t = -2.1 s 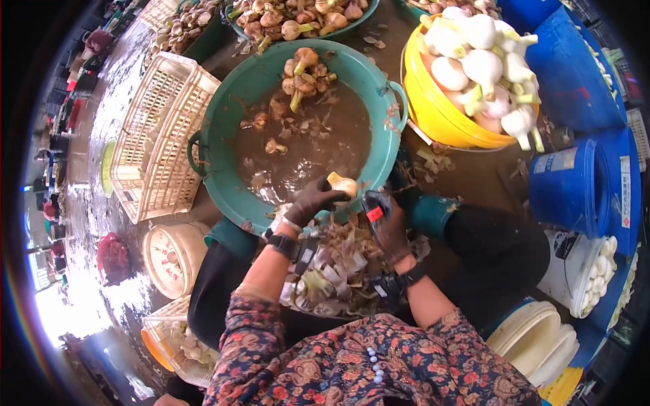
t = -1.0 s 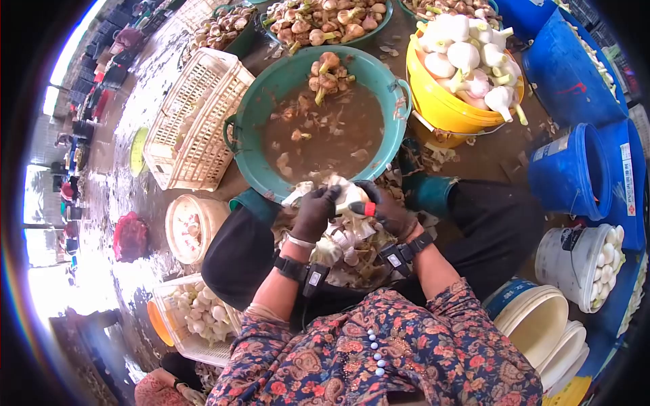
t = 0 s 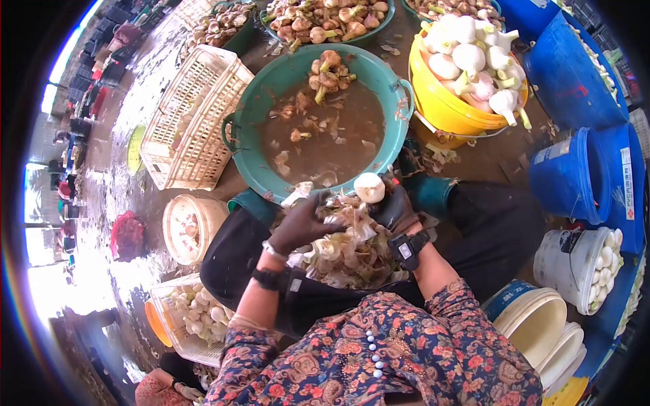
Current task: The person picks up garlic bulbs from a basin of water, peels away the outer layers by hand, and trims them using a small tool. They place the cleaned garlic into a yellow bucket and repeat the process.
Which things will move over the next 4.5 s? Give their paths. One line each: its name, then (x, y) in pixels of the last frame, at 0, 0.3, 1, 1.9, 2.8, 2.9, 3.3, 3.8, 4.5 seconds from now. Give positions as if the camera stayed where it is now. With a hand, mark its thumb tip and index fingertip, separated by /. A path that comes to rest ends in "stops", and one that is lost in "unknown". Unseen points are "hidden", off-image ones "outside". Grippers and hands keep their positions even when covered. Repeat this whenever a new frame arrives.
small black knife with red band: (392, 183) (382, 185) (372, 182) (383, 188) (373, 200) (381, 191) (376, 190) (369, 202) (356, 214)
garlic bulb with short stem: (369, 187) (303, 158) hidden hidden hidden hidden hidden hidden hidden
small garlic bulb with green stem: (298, 135) (298, 135) (328, 149) (365, 193) (350, 197) (363, 191) (359, 198) (345, 195) (353, 203)
left hand: (342, 230)/(333, 203) (288, 153)/(300, 149) (332, 158)/(330, 148) (369, 209)/(352, 169) (331, 202)/(338, 199) (356, 233)/(361, 226) (361, 206)/(350, 180) (335, 200)/(341, 188) (344, 205)/(342, 201)
right hand: (384, 178)/(370, 177) (374, 173)/(360, 185) (364, 175)/(359, 179) (382, 184)/(364, 182) (358, 204)/(358, 186) (371, 187)/(364, 183) (368, 184)/(360, 188) (359, 193)/(356, 195) (347, 211)/(349, 197)

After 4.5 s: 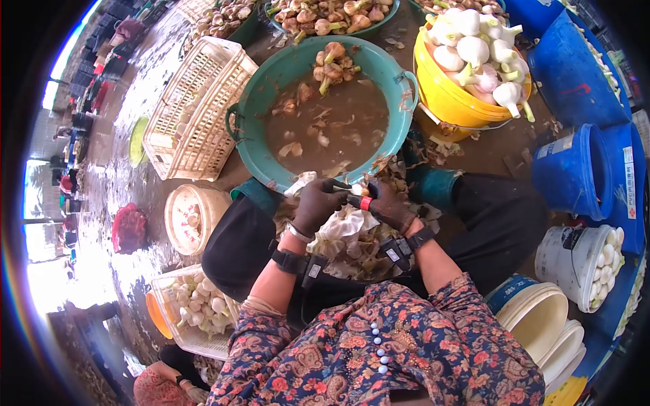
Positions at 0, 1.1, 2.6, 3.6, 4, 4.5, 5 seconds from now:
small black knife with red band: (361, 202) (387, 187) (377, 189) (372, 192) (370, 195) (379, 183) (378, 185)
left hand: (348, 193)/(346, 189) (332, 200)/(335, 199) (349, 207)/(351, 197) (343, 193)/(347, 198) (342, 194)/(342, 199) (354, 184)/(351, 183) (348, 190)/(349, 187)
right hand: (351, 198)/(353, 185) (367, 190)/(358, 170) (370, 193)/(360, 187) (363, 181)/(361, 176) (361, 184)/(360, 182) (371, 175)/(369, 178) (372, 175)/(371, 181)

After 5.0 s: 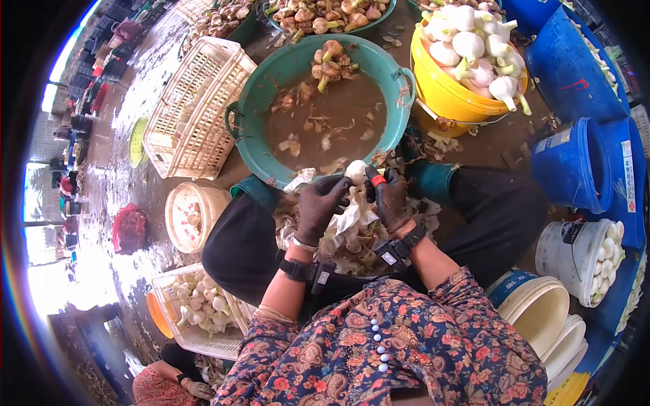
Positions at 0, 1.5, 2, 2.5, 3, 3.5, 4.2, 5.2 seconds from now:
small black knife with red band: (376, 179) (371, 185) (380, 175) (373, 184) (382, 181) (381, 184) (380, 175) (379, 155)
small garlic bulb with green stem: (356, 173) (357, 175) (357, 172) (353, 182) (358, 173) (359, 177) (357, 177) (163, 93)
left hand: (347, 183)/(347, 180) (346, 183)/(339, 184) (350, 176)/(344, 174) (338, 184)/(330, 185) (358, 191)/(347, 178) (350, 188)/(344, 186) (324, 178)/(324, 182) (236, 73)/(228, 68)
right hand: (370, 169)/(369, 175) (363, 177)/(366, 179) (371, 171)/(369, 178) (363, 176)/(364, 180) (374, 173)/(369, 178) (372, 178)/(372, 184) (373, 171)/(373, 178) (370, 145)/(366, 150)

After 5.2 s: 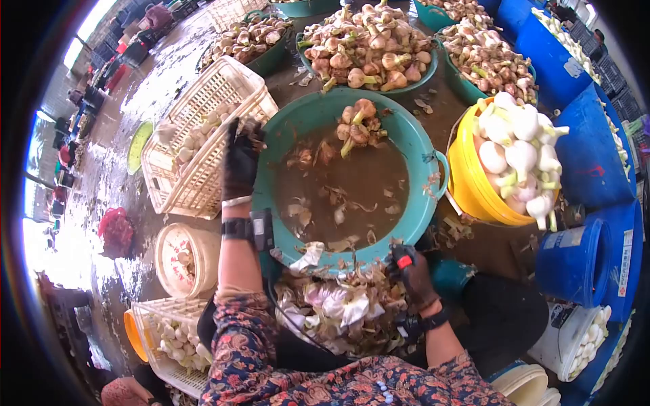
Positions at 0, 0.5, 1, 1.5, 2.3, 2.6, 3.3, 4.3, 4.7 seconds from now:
small black knife with red band: (403, 260) (380, 264) (412, 264) (413, 279) (387, 312) (401, 297) (397, 290) (418, 271) (411, 281)
garlic bulb with pale stem: (306, 156) (337, 196) (383, 254) (386, 265) (377, 278) (371, 273) (377, 275) (390, 270) (386, 265)
left hand: (257, 131)/(249, 117) (331, 181)/(326, 173) (400, 283)/(391, 254) (381, 286)/(393, 271) (357, 286)/(363, 269) (364, 293)/(365, 280) (381, 300)/(379, 290) (363, 317)/(355, 307) (331, 263)/(324, 260)
right hand: (396, 250)/(390, 251) (373, 257)/(370, 254) (409, 256)/(405, 261) (413, 268)/(397, 270) (380, 306)/(389, 268) (392, 288)/(391, 276) (389, 285)/(390, 273) (412, 268)/(397, 268) (407, 273)/(391, 270)

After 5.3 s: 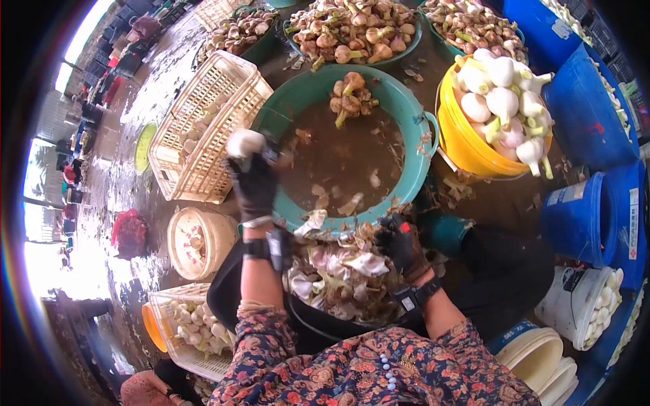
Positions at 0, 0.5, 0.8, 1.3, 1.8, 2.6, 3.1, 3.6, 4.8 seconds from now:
small black knife with red band: (403, 226) (390, 227) (396, 219) (403, 232) (395, 235) (406, 229) (390, 235) (415, 231) (397, 238)
pinkish garlic bulb: (303, 136) (310, 134) (362, 197) (367, 228) (367, 237) (382, 252) (370, 247) (386, 223) (378, 228)
left hand: (228, 158)/(258, 136) (321, 131)/(314, 131) (366, 211)/(365, 185) (372, 255)/(371, 216) (371, 257)/(371, 232) (384, 259)/(382, 243) (363, 257)/(361, 236) (325, 229)/(332, 223) (377, 238)/(370, 225)
right hand: (398, 214)/(381, 221) (381, 214)/(372, 221) (391, 214)/(391, 212) (394, 227)/(388, 235) (387, 232)/(382, 237) (376, 254)/(376, 242) (380, 228)/(389, 216) (407, 220)/(390, 214) (388, 232)/(378, 225)

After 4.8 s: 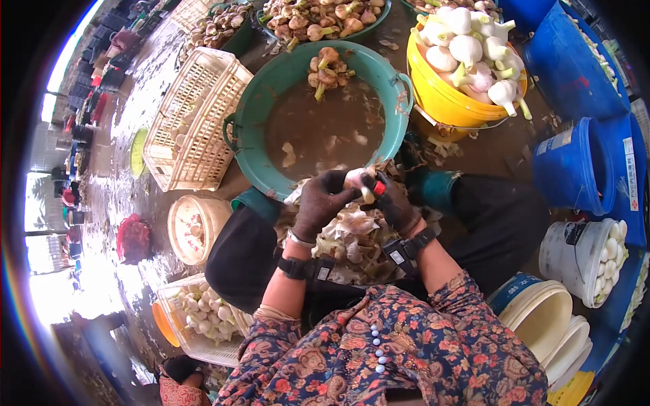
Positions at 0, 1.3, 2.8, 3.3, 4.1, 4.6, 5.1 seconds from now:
small black knife with red band: (376, 186) (379, 183) (402, 184) (445, 103) (394, 180) (392, 167) (391, 180)
pinkish garlic bulb: (359, 182) (354, 197) (381, 188) hidden hidden hidden hidden
brown garlic bulb with long stem: (327, 77) (327, 77) (327, 77) (327, 77) (327, 77) (368, 144) (359, 169)
left hand: (355, 187)/(348, 177) (349, 213)/(345, 182) (331, 186)/(325, 174) (337, 192)/(329, 178) (318, 98)/(302, 97) (349, 151)/(348, 141) (343, 178)/(332, 157)
right hand: (365, 180)/(356, 177) (367, 184)/(354, 183) (390, 178)/(376, 175) (455, 97)/(425, 97) (389, 172)/(375, 182) (383, 159)/(376, 159) (377, 178)/(369, 161)

